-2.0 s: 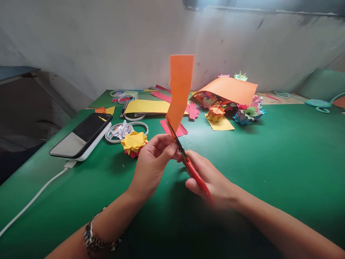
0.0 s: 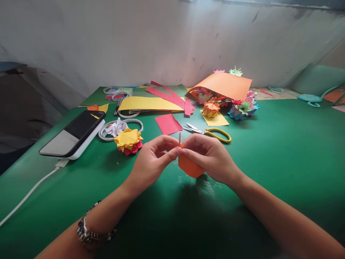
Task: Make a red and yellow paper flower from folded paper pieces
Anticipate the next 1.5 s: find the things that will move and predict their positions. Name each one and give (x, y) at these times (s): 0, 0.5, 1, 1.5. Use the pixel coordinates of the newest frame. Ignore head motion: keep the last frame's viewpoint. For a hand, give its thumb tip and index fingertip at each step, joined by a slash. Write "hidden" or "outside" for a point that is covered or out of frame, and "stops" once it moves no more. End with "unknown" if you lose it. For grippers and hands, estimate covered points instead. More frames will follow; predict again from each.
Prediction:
right hand: (178, 151)/(182, 154) (182, 151)/(187, 158) stops

